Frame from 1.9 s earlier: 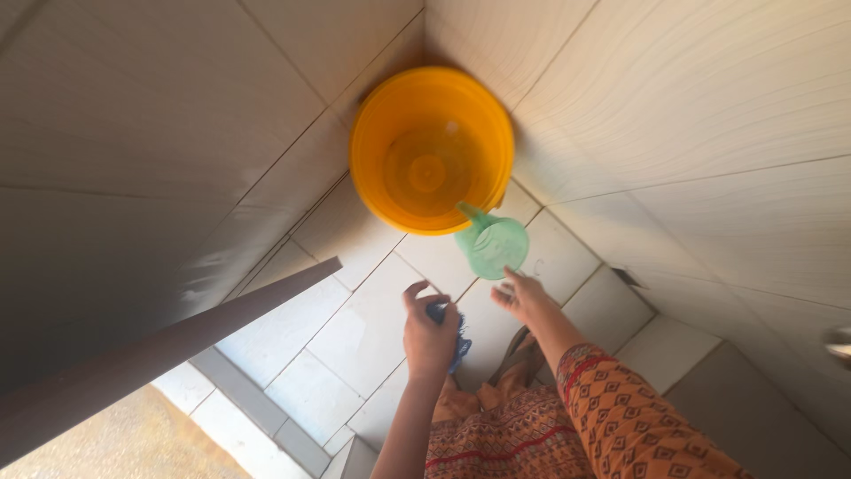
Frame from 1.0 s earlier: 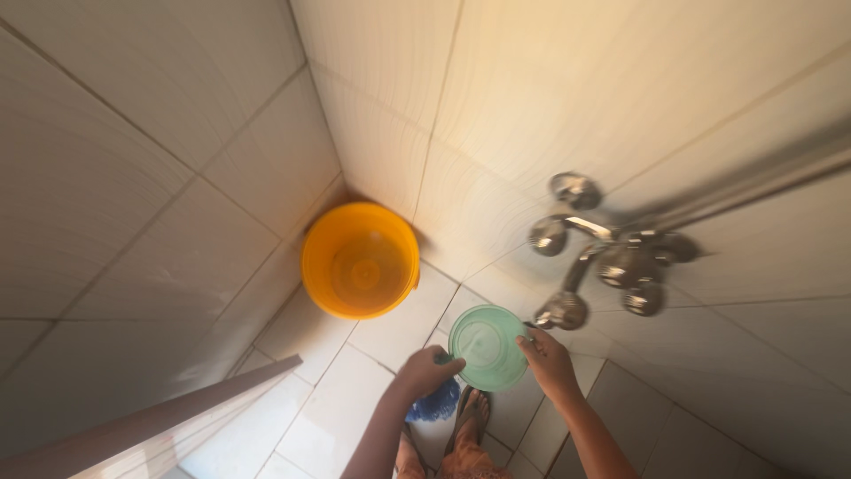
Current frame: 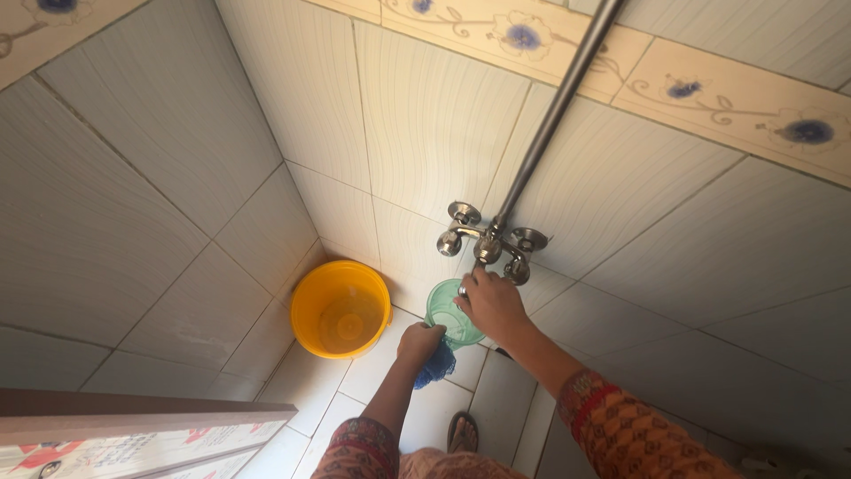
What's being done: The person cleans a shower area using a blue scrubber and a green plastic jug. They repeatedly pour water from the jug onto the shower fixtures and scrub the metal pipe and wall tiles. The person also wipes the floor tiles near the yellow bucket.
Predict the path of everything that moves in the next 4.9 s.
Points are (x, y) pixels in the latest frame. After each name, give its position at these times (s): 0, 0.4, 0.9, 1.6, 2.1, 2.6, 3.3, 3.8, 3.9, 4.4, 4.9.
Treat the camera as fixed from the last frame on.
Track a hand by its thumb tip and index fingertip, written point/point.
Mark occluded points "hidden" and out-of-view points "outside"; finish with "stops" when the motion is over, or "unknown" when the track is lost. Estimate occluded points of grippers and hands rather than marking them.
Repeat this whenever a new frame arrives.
green plastic jug: (453, 311) (447, 313) (447, 311) (446, 309) (446, 307) (442, 310) (397, 191) (407, 193) (407, 193) (444, 205) (456, 210)
blue scrubber: (436, 363) (436, 364) (436, 362) (433, 362) (429, 361) (420, 363) (384, 247) (398, 237) (399, 236) (425, 248) (449, 240)
left hand: (443, 328)/(435, 336) (443, 328)/(435, 336) (443, 327)/(435, 336) (441, 326)/(432, 336) (437, 322)/(428, 330) (431, 323)/(419, 331) (399, 210)/(387, 207) (434, 209)/(429, 209) (438, 210)/(432, 210) (438, 212)/(424, 213) (496, 218)/(485, 212)
right hand: (460, 303)/(465, 283) (463, 316)/(453, 311) (469, 311)/(462, 307) (472, 308)/(461, 300) (474, 280)/(485, 297) (462, 300)/(471, 286) (456, 217)/(450, 210) (454, 208)/(446, 207) (451, 209)/(444, 207) (487, 223)/(476, 212) (495, 234)/(494, 230)

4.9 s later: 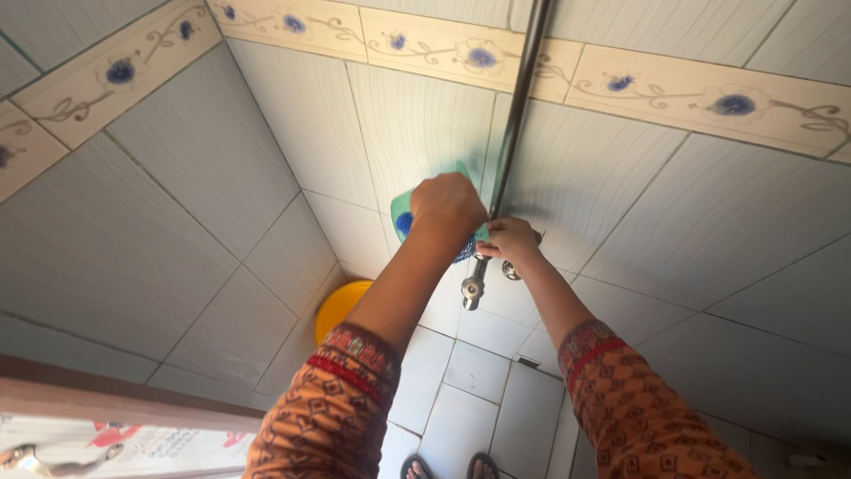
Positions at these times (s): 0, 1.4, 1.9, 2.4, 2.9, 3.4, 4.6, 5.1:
green plastic jug: (436, 210) (470, 245) (424, 226) (415, 221) (404, 286) (417, 342) (445, 345) (426, 320)
blue scrubber: (433, 237) (470, 240) (406, 262) (395, 241) (389, 338) (392, 390) (405, 395) (406, 396)
left hand: (470, 213)/(462, 210) (502, 204)/(493, 211) (436, 225)/(422, 224) (435, 213)/(430, 215) (401, 295)/(382, 300) (384, 363)/(373, 363) (399, 371)/(394, 374) (400, 372)/(395, 375)
right hand: (487, 236)/(486, 232) (491, 247)/(492, 244) (470, 239)/(466, 239) (467, 230)/(457, 218) (434, 306)/(430, 297) (419, 360)/(424, 358) (464, 334)/(464, 337) (435, 323)/(439, 324)

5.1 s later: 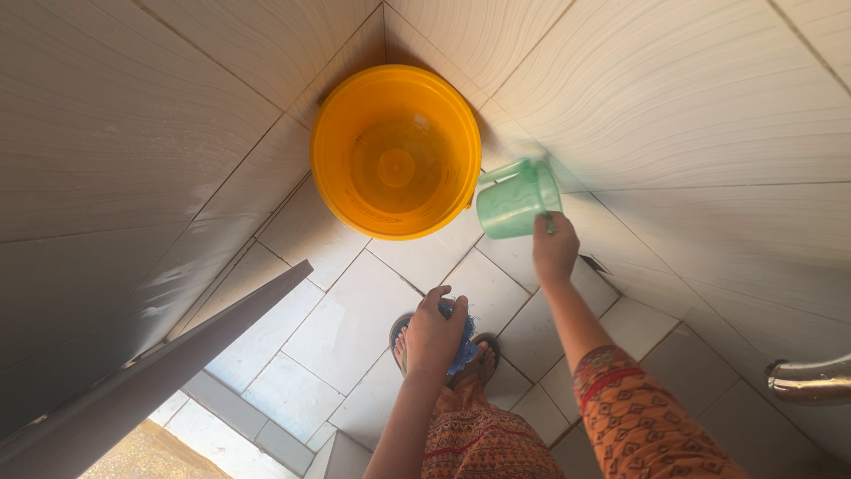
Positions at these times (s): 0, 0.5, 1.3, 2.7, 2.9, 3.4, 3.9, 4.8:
green plastic jug: (517, 200) (505, 204) (493, 226) stops
blue scrubber: (459, 338) (462, 311) (520, 308) outside outside outside hidden hidden
left hand: (463, 299)/(447, 288) (468, 278)/(451, 266) (552, 266)/(554, 232) outside unknown
right hand: (537, 219)/(538, 219) (481, 236)/(492, 218) (580, 296)/(573, 272) (698, 384)/(727, 351) (745, 405)/(758, 354) unknown

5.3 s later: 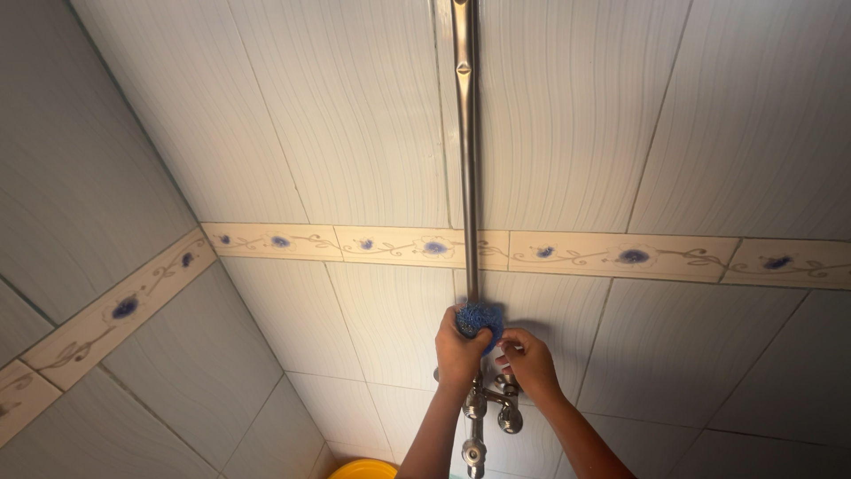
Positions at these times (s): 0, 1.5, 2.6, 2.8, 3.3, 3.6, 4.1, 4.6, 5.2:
blue scrubber: (479, 323) (411, 386) (447, 397) (425, 430) (486, 427) (478, 433) (453, 368) (424, 373) (430, 373)
left hand: (487, 330)/(472, 310) (421, 387)/(396, 362) (442, 385)/(438, 394) (424, 413)/(418, 430) (496, 430)/(469, 413) (479, 427)/(470, 428) (458, 386)/(449, 357) (426, 384)/(424, 377) (432, 388)/(434, 380)
right hand: (506, 344)/(499, 337) (499, 415)/(495, 389) (509, 432)/(505, 400) stops

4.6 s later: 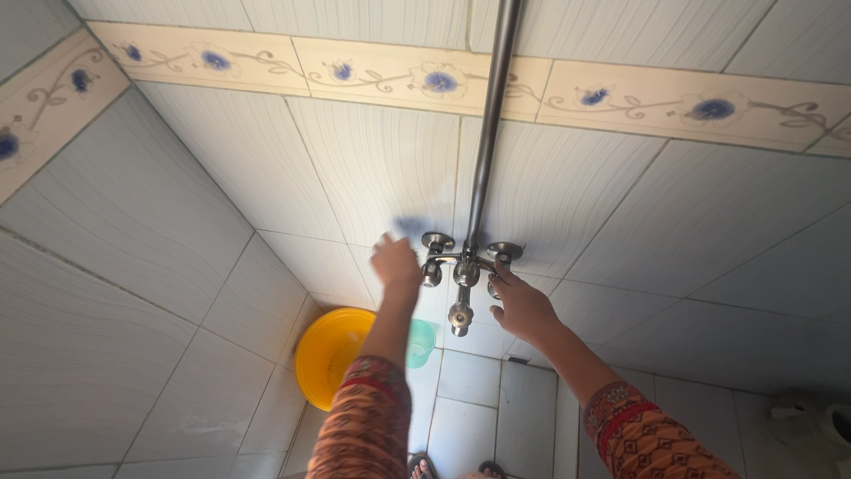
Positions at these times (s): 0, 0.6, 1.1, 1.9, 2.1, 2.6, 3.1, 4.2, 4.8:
blue scrubber: (407, 245) (413, 245) (429, 252) (522, 204) (537, 138) (496, 249) (494, 261) (484, 266) (517, 274)
left hand: (408, 257)/(407, 249) (415, 262)/(418, 253) (430, 270)/(427, 253) (459, 235)/(453, 207) (450, 244)/(444, 216) (435, 279)/(430, 263) (472, 302)/(471, 268) (458, 322)/(467, 311) (463, 332)/(470, 317)
right hand: (496, 313)/(494, 278) (493, 312)/(492, 278) (495, 312)/(493, 278) (521, 202)/(544, 169) (533, 143)/(571, 103) (496, 245)/(494, 219) (500, 255)/(494, 235) (484, 277)/(486, 251) (511, 269)/(518, 253)

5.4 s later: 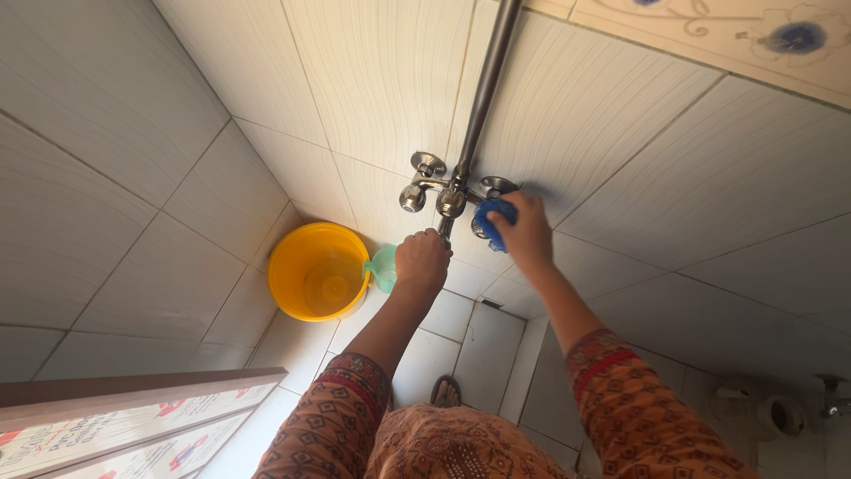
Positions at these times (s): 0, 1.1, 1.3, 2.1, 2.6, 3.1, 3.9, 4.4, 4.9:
blue scrubber: (495, 222) (423, 245) (434, 258) (470, 130) outside (532, 1) (461, 149) (480, 186) (478, 231)
left hand: (451, 257)/(432, 246) (398, 246)/(388, 229) (395, 250)/(386, 232) (437, 180)/(437, 159) (438, 137)/(437, 108) (431, 138)/(431, 111) (407, 188)/(408, 168) (405, 214)/(405, 205) (458, 254)/(429, 244)
right hand: (495, 216)/(507, 202) (425, 251)/(421, 232) (440, 255)/(435, 239) (475, 126)/(501, 91) outside outside (450, 142)/(474, 122) (480, 188)/(487, 164) (483, 231)/(482, 211)

